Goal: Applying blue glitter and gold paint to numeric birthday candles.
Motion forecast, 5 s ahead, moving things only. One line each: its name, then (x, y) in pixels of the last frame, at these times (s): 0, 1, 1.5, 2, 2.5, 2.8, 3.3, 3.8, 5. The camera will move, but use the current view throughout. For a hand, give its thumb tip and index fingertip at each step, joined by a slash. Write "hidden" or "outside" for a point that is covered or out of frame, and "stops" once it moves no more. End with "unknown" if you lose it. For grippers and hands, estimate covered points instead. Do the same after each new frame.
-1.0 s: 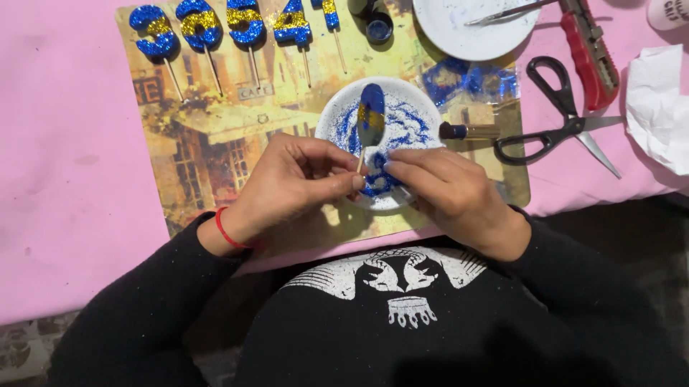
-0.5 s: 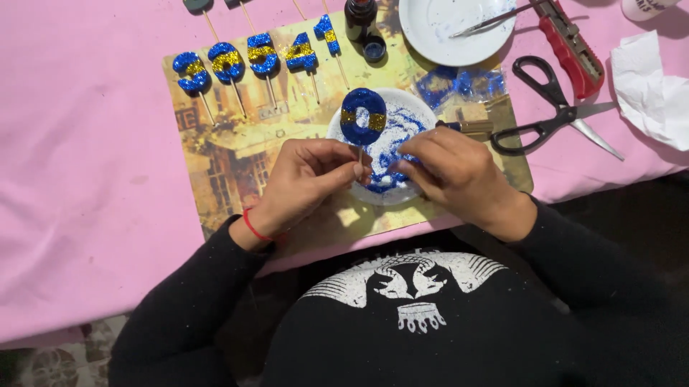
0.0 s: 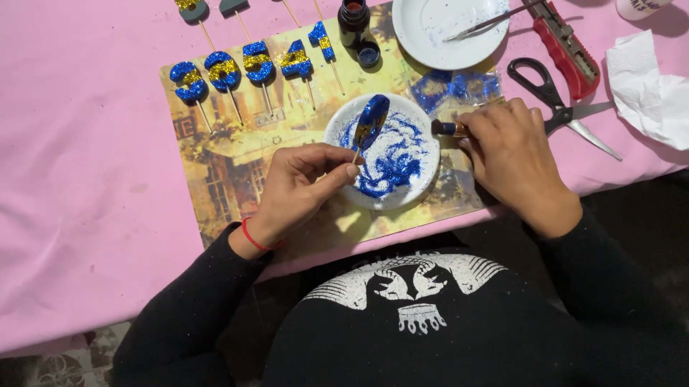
blue and gold number 0 candle: (370, 123) (383, 143) (385, 130) (386, 123) (380, 122) (373, 117) (375, 117) (367, 113) (381, 127)
small gold tube with dark tip: (456, 129) (379, 180) (460, 146) (446, 157) stops
long brown-handled paintbrush: (517, 12) (517, 12) (517, 12) (517, 12) (517, 12) (517, 12) (489, 12) (481, 3) (402, 107)
left hand: (357, 169)/(361, 161) (365, 187)/(368, 191) (360, 179)/(366, 184) (354, 162)/(365, 166) (355, 170)/(363, 181) (350, 166)/(358, 176) (352, 164)/(360, 174) (346, 162)/(357, 173) (356, 176)/(367, 185)
right hand: (466, 143)/(463, 118) (389, 195)/(382, 186) (468, 152)/(465, 138) (457, 164)/(453, 148) (511, 94)/(514, 77) (512, 38)/(500, 56) (507, 4)/(524, 23) outside/(524, 18) (508, 145)/(509, 133)

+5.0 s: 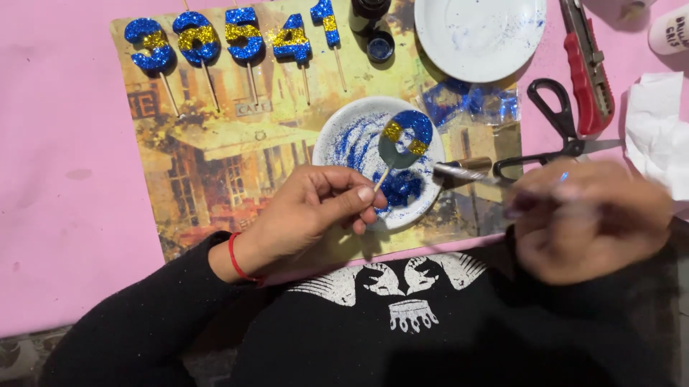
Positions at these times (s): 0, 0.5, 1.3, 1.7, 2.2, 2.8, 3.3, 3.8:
blue and gold number 0 candle: (406, 139) (407, 138) (397, 128) (396, 128) (400, 129) (404, 136) stops
long brown-handled paintbrush: (527, 188) (504, 202) (472, 196) (460, 197) (499, 208) (498, 211) (491, 208) (497, 212)
right hand: (567, 186)/(573, 175) (476, 196)/(477, 178) (464, 197)/(466, 178) (453, 203)/(450, 191) (484, 206)/(489, 192) (469, 201)/(471, 184) (461, 199)/(462, 182) (468, 200)/(470, 186)

